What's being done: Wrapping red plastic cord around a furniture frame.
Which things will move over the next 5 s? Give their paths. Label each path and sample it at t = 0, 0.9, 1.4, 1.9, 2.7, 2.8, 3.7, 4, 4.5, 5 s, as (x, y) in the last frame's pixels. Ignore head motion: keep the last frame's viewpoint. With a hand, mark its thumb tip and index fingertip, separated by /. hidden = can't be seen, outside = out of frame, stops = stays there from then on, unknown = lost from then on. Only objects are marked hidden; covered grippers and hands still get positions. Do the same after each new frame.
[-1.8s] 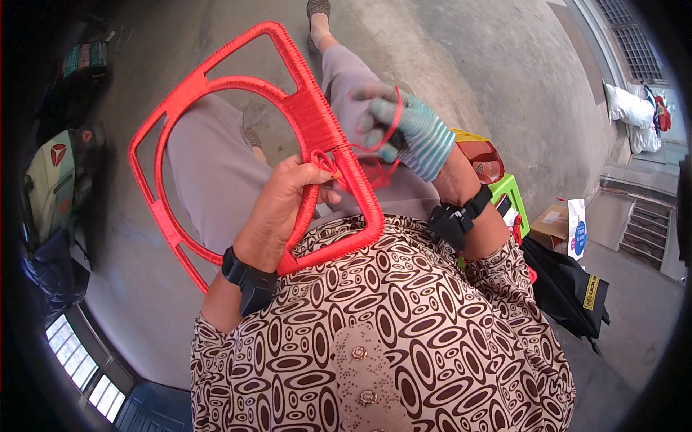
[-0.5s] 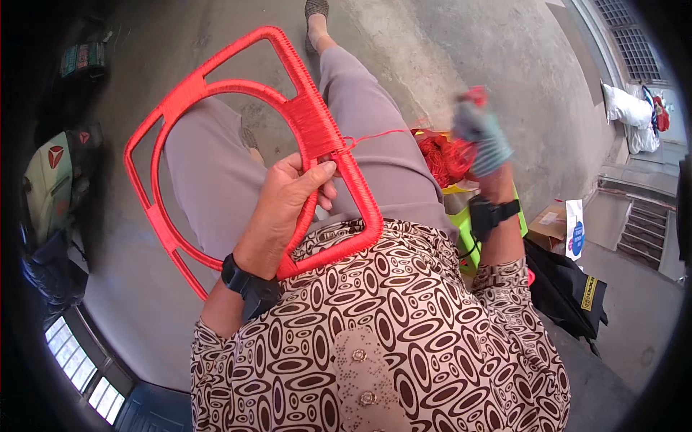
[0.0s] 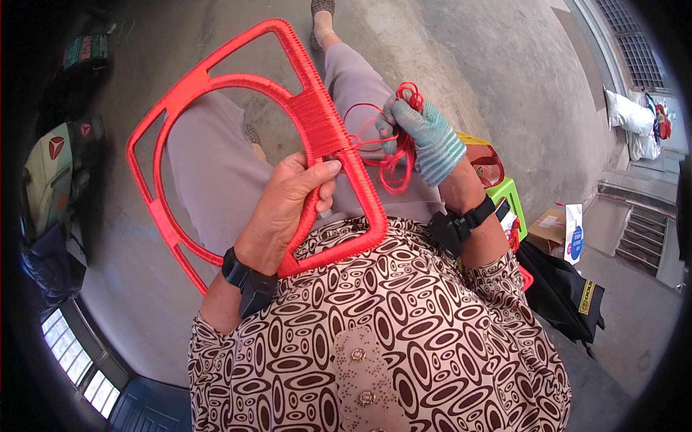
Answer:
red cord-wrapped frame: (249, 154) (250, 154) (257, 154) (245, 159) (310, 38) (259, 73) (233, 165) (236, 171) (233, 180) (239, 182)
bundle of red plastic cord: (401, 140) (392, 129) (404, 137) (400, 128) (514, 196) (471, 209) (279, 189) (256, 216) (252, 235) (239, 215)
left hand: (335, 161)/(338, 159) (342, 167)/(344, 160) (345, 151)/(340, 156) (339, 155)/(333, 155) (367, 148)/(361, 32) (297, 164)/(312, 45) (218, 238)/(221, 230) (217, 244)/(225, 231) (213, 250)/(230, 243) (222, 250)/(232, 247)
right hand: (394, 106)/(388, 119) (403, 85)/(402, 105) (415, 94)/(406, 116) (401, 84)/(404, 114) (647, 227)/(601, 239) (627, 264)/(568, 269) (266, 199)/(266, 205) (239, 231)/(219, 212) (238, 239)/(217, 232) (226, 237)/(224, 226)

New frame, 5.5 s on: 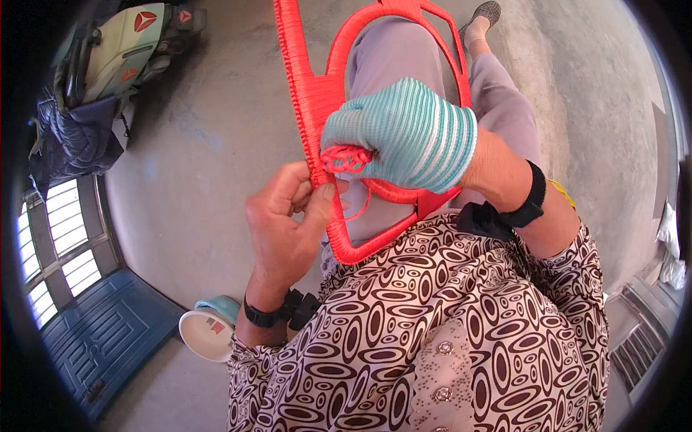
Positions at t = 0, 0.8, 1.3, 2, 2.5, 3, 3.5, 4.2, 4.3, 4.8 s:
red cord-wrapped frame: (370, 117) (365, 116) (378, 104) (492, 36) (347, 111) (342, 135) (343, 127) (322, 116) (327, 113) (310, 121)
bundle of red plastic cord: (346, 161) (402, 128) (367, 236) (595, 172) (492, 131) (488, 147) (468, 143) (466, 136) stops
left hand: (325, 182)/(327, 170) (305, 172)/(322, 171) (317, 156)/(353, 127) (536, 80)/(516, 86) (427, 138)/(413, 135) (426, 165)/(420, 161) (418, 142)/(416, 148) (405, 126)/(413, 104) (403, 131)/(416, 109) (396, 144)/(407, 138)
right hand: (344, 170)/(348, 146) (360, 160)/(364, 154) (366, 258)/(380, 238) (596, 147)/(566, 110) (500, 100)/(487, 113) (484, 118)/(490, 138) (464, 118)/(459, 124) (531, 145)/(531, 142) (517, 139)/(517, 136) (449, 176)/(447, 172)

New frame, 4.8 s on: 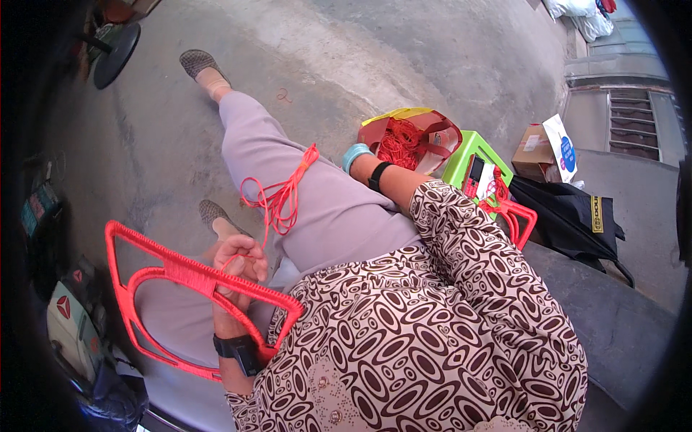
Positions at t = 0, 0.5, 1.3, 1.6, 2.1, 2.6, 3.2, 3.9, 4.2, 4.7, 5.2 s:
red cord-wrapped frame: (189, 305) (199, 291) (202, 272) (205, 265) (207, 264) (204, 264) (205, 266) (205, 267) (206, 270) (193, 266) (194, 266)
bundle of red plastic cord: (284, 192) (284, 192) (284, 192) (284, 192) (284, 192) (284, 192) (284, 192) (284, 192) (284, 192) (423, 113) (481, 196)
small red-handled scissors: hidden (350, 135) (262, 111) (236, 217) (259, 196) (271, 211) (296, 230) (364, 137) (391, 104) hidden hidden
left hand: (237, 262)/(247, 240) (239, 245)/(249, 230) (249, 222)/(233, 194) (262, 225)/(245, 189) (262, 222)/(256, 215) (259, 224)/(259, 227) (257, 222)/(255, 204) (282, 242)/(295, 246) (250, 222)/(263, 214) (193, 214)/(225, 196) (205, 219)/(222, 200)
right hand: (350, 175)/(348, 171) (381, 117)/(372, 113) (287, 126)/(264, 84) (241, 214)/(228, 199) (262, 186)/(258, 165) (285, 215)/(286, 212) (306, 236)/(320, 240) (317, 178)/(320, 178) (365, 113)/(370, 105) (425, 122)/(429, 121) (489, 187)/(487, 190)

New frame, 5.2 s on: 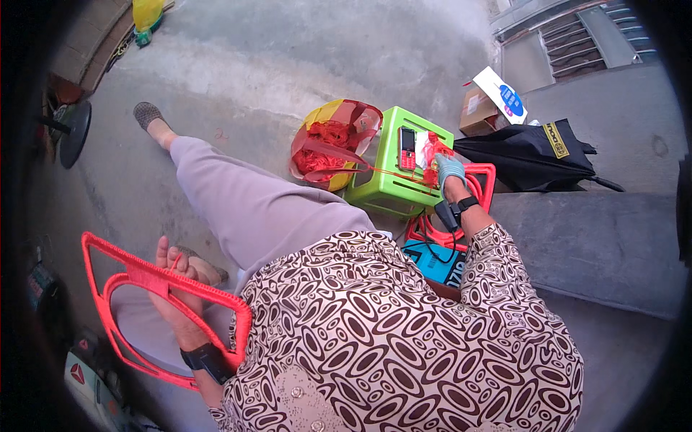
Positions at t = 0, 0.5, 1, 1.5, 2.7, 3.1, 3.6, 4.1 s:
red cord-wrapped frame: (162, 313) (165, 318) (170, 303) (167, 283) (522, 179) (470, 230) stops
left hand: (151, 262)/(164, 237) (131, 292)/(140, 272) (146, 284)/(155, 279) (179, 268)/(189, 260) (109, 237)/(115, 228) (119, 227)/(126, 220) (178, 220)/(188, 219) (238, 294)/(230, 264)
right hand: (438, 154)/(436, 158) (372, 123)/(366, 130) (326, 219)/(258, 112) (171, 266)/(180, 255) (527, 169)/(526, 170) (495, 147)/(497, 148) (218, 29)/(211, 39) (247, 279)/(238, 276)

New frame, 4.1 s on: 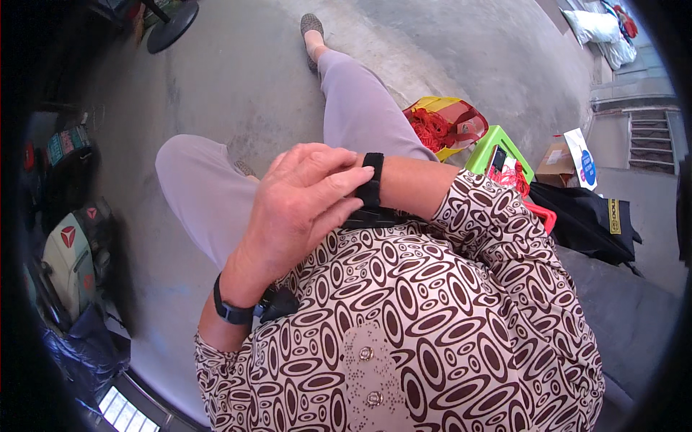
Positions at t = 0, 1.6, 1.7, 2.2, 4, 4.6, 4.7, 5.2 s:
left hand: (347, 201)/(365, 169) (367, 195)/(359, 182) (365, 197)/(358, 183) (376, 168)/(371, 155) (113, 111)/(126, 94) (152, 106)/(180, 91) (153, 100)/(180, 89) (177, 103)/(204, 94)
right hand: (337, 207)/(326, 205) (302, 85)/(300, 91) (311, 73)/(308, 78) (357, 171)/(339, 148) (244, 255)/(231, 240) (242, 256)/(251, 245) (243, 246)/(252, 234) (251, 247)/(266, 246)

